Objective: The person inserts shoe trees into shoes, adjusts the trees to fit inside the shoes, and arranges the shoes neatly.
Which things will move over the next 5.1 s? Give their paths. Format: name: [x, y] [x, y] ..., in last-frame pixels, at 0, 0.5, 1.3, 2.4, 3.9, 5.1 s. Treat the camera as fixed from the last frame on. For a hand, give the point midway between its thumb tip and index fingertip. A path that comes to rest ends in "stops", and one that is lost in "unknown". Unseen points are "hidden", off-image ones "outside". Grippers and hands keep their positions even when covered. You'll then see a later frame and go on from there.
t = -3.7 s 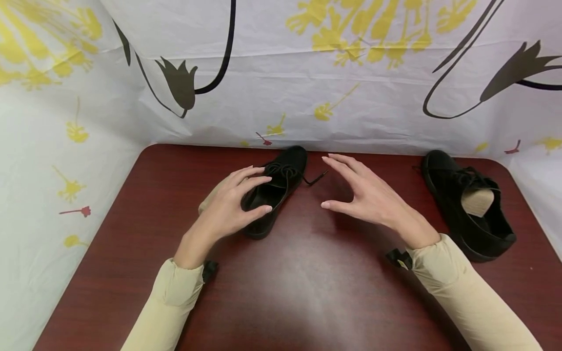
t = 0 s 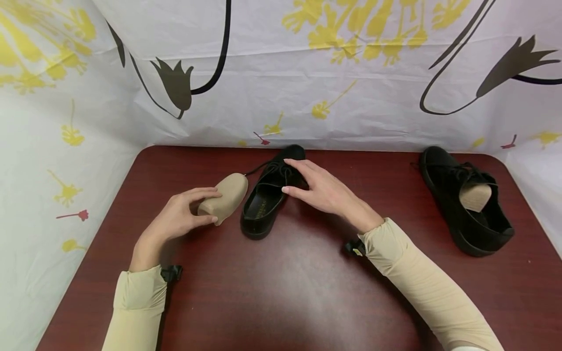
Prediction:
beige shoe tree: [224, 197] [224, 197] [225, 196] [227, 195] [229, 208] [238, 209]
left hand: [224, 207] [224, 204] [224, 203] [221, 203] [221, 211] [234, 212]

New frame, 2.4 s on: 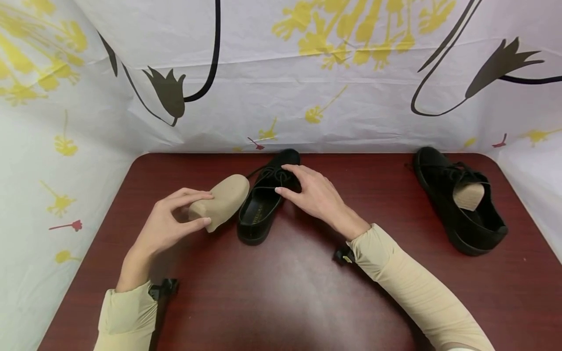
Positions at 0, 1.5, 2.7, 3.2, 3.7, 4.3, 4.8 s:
beige shoe tree: [220, 202] [222, 215] [231, 215] [237, 217] [243, 216] [246, 214] [248, 213]
left hand: [216, 209] [217, 218] [229, 218] [236, 219] [243, 219] [247, 214] [250, 213]

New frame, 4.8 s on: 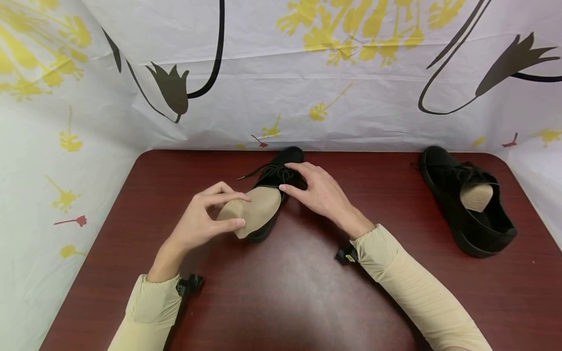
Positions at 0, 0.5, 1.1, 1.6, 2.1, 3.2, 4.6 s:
beige shoe tree: [250, 211] [254, 206] [257, 204] [259, 202] [261, 200] [264, 198] [266, 195]
left hand: [253, 211] [259, 206] [262, 204] [264, 199] [267, 195] [267, 192] [269, 183]

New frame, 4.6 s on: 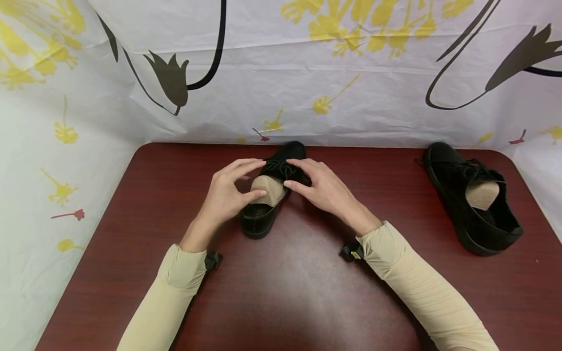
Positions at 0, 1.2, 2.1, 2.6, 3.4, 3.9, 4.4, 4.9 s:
beige shoe tree: [268, 190] [269, 188] [271, 186] [270, 186] [270, 186] [271, 187] [276, 187] [284, 190]
black lace-up shoe: [273, 188] [273, 188] [272, 188] [271, 188] [271, 188] [273, 189] [276, 189] [285, 189]
right hand: [292, 171] [290, 175] [293, 176] [293, 175] [290, 175] [291, 174] [294, 172] [303, 174]

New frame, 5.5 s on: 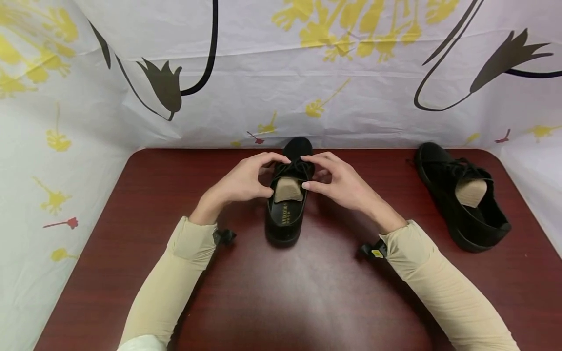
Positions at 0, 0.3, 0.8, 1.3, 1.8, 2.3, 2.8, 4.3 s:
beige shoe tree: [288, 189] [294, 188] [307, 185] [323, 186] [339, 188] [349, 187] [362, 191] [389, 193]
black lace-up shoe: [289, 191] [295, 189] [307, 187] [323, 188] [339, 190] [350, 189] [361, 192] [388, 194]
left hand: [285, 177] [292, 176] [304, 173] [319, 173] [334, 175] [346, 175] [359, 178] [386, 181]
right hand: [308, 171] [314, 169] [327, 166] [343, 166] [359, 169] [370, 169] [383, 173] [415, 174]

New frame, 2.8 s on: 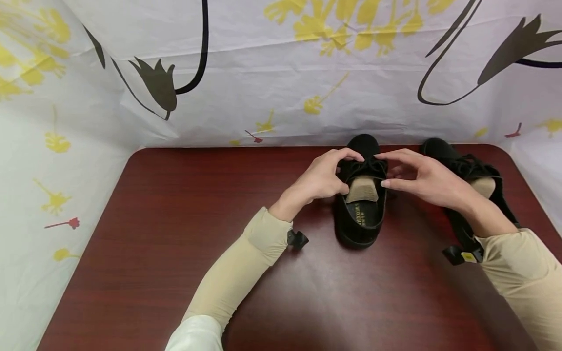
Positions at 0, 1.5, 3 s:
beige shoe tree: [362, 190] [390, 192] [413, 194]
black lace-up shoe: [361, 191] [389, 193] [411, 195]
left hand: [359, 176] [387, 179] [408, 181]
right hand: [384, 171] [417, 172] [436, 174]

